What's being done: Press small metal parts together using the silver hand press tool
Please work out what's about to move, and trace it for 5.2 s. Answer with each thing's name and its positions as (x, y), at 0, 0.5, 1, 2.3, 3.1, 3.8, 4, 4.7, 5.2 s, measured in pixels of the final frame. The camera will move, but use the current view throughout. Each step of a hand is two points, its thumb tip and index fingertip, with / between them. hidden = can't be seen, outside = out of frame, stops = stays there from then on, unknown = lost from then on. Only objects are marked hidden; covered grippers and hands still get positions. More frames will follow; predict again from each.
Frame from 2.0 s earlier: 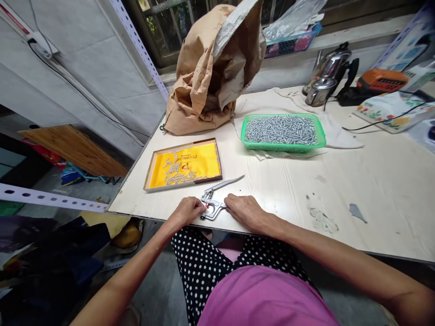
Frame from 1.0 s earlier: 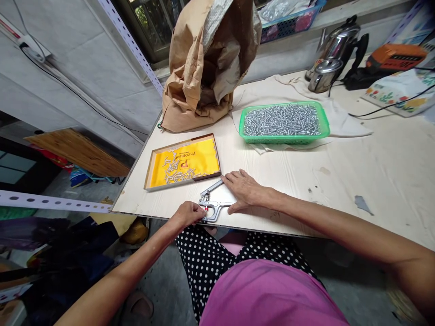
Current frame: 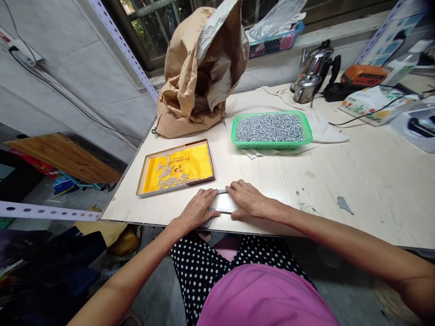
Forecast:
silver hand press pliers: (217, 203) (224, 199) (209, 204) (208, 205) (206, 204) (206, 203) (207, 203) (206, 205) (206, 208)
left hand: (219, 213)/(221, 193) (229, 201)/(225, 204) (201, 204)/(199, 202) (189, 136)/(189, 140) (185, 172)/(187, 175) (198, 208)/(194, 213) (200, 210)/(194, 215) (200, 214)/(194, 219) (199, 220)/(193, 224)
right hand: (232, 216)/(228, 194) (229, 201)/(232, 202) (232, 210)/(228, 189) (221, 207)/(221, 209) (219, 206)/(220, 208) (220, 206)/(219, 208) (219, 206)/(219, 207) (220, 206)/(219, 208) (219, 209)/(219, 209)

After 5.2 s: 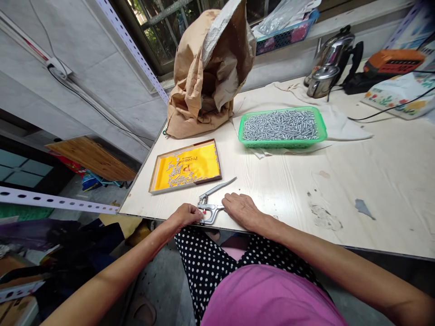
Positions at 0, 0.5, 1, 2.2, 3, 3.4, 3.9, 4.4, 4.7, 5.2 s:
silver hand press pliers: (213, 206) (215, 206) (215, 206) (225, 202) (219, 200) (215, 204) (218, 205) (231, 200) stops
left hand: (206, 217)/(200, 221) (209, 217)/(200, 221) (209, 216)/(201, 221) (229, 210)/(232, 193) (234, 216)/(233, 198) (246, 233)/(243, 212) (248, 235)/(243, 210) (220, 198)/(224, 195) (185, 172)/(187, 176) (189, 173)/(192, 175)
right hand: (225, 208)/(226, 208) (224, 180)/(224, 183) (224, 208)/(222, 184) (234, 212)/(234, 197) (234, 195)/(237, 190) (224, 186)/(223, 185) (200, 215)/(204, 215) (213, 154)/(212, 156) (248, 125)/(246, 122) (236, 203)/(237, 204)

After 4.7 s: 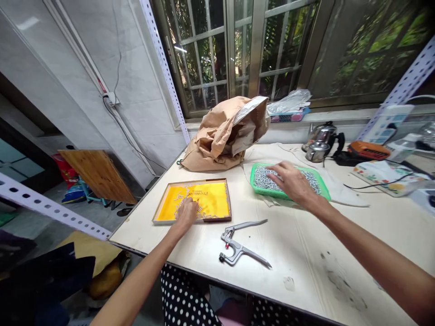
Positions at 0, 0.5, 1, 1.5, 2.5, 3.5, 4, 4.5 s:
silver hand press pliers: (238, 246) (238, 245) (237, 244) (238, 244) (239, 246) (240, 244) (249, 239) (251, 243)
small metal part: hidden hidden (220, 248) (226, 244) (227, 255) hidden hidden hidden
left hand: (197, 205)/(197, 209) (200, 207)/(202, 210) (220, 245)/(221, 249) (227, 243)/(224, 246) (231, 255)/(225, 260) (239, 251)/(236, 242) (253, 251)/(254, 233) (255, 248)/(251, 245)
right hand: (267, 175)/(264, 172) (249, 250)/(248, 252) (248, 250)/(251, 252) (253, 248)/(254, 256) (254, 262)/(249, 228) (252, 252)/(250, 234) (262, 255)/(261, 237) (259, 246)/(259, 245)

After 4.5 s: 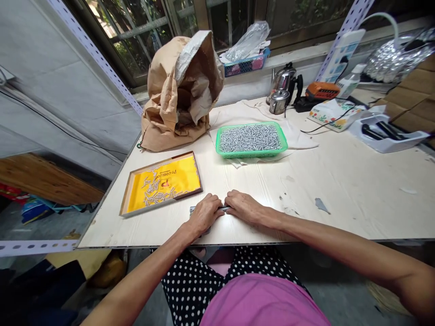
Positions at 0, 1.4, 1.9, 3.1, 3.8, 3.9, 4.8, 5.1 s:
silver hand press pliers: (220, 208) (197, 218) (201, 218) (204, 216) (205, 218) (206, 218) (211, 215) (217, 210)
left hand: (224, 211)/(221, 210) (223, 223)/(229, 214) (169, 188)/(171, 192) (196, 224)/(194, 229) (199, 227)/(192, 233) (199, 227)/(192, 234) (219, 222)/(218, 201) (223, 220)/(222, 201)
right hand: (228, 209)/(228, 207) (172, 199)/(172, 199) (222, 170)/(216, 164) (216, 219)/(218, 220) (219, 227)/(212, 196) (222, 229)/(213, 193) (225, 225)/(214, 195) (228, 220)/(224, 202)

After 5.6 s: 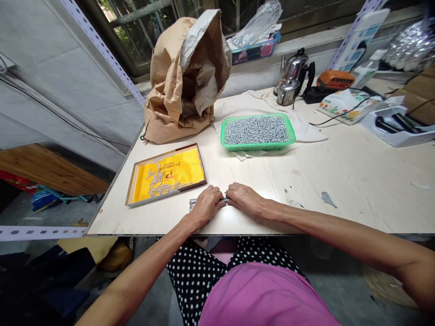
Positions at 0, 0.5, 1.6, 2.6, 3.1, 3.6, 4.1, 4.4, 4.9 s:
silver hand press pliers: (220, 201) (206, 206) (203, 212) (206, 212) (206, 212) (205, 211) (205, 213) (205, 214) (211, 208)
left hand: (225, 202)/(221, 203) (236, 227)/(236, 211) (172, 191)/(176, 192) (175, 211)/(177, 215) (194, 215)/(193, 218) (199, 220)/(195, 227) (198, 223)/(195, 230) (199, 223)/(195, 230) (215, 217)/(215, 200)
right hand: (226, 201)/(229, 202) (226, 186)/(226, 185) (214, 132)/(214, 134) (219, 215)/(218, 215) (219, 212)/(218, 216) (220, 212)/(219, 215) (223, 222)/(213, 188) (223, 217)/(212, 190) (221, 216)/(212, 193)

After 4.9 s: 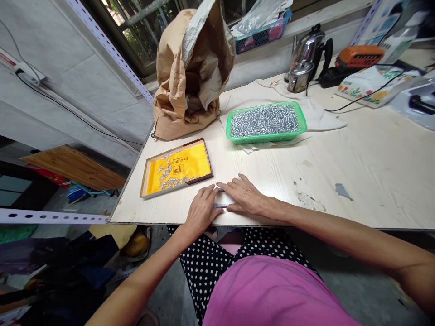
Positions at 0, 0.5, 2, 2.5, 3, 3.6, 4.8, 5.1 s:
silver hand press pliers: (217, 200) (224, 199) (210, 206) stops
left hand: (221, 208)/(221, 192) (230, 206)/(231, 192) (244, 232)/(239, 214) (182, 192)/(187, 190) unknown
right hand: (227, 207)/(218, 185) (232, 205)/(231, 195) (195, 219)/(200, 218) (222, 122)/(222, 119) (220, 199)/(216, 197) (220, 209)/(222, 211) (220, 210)/(221, 209) (221, 217)/(215, 185)

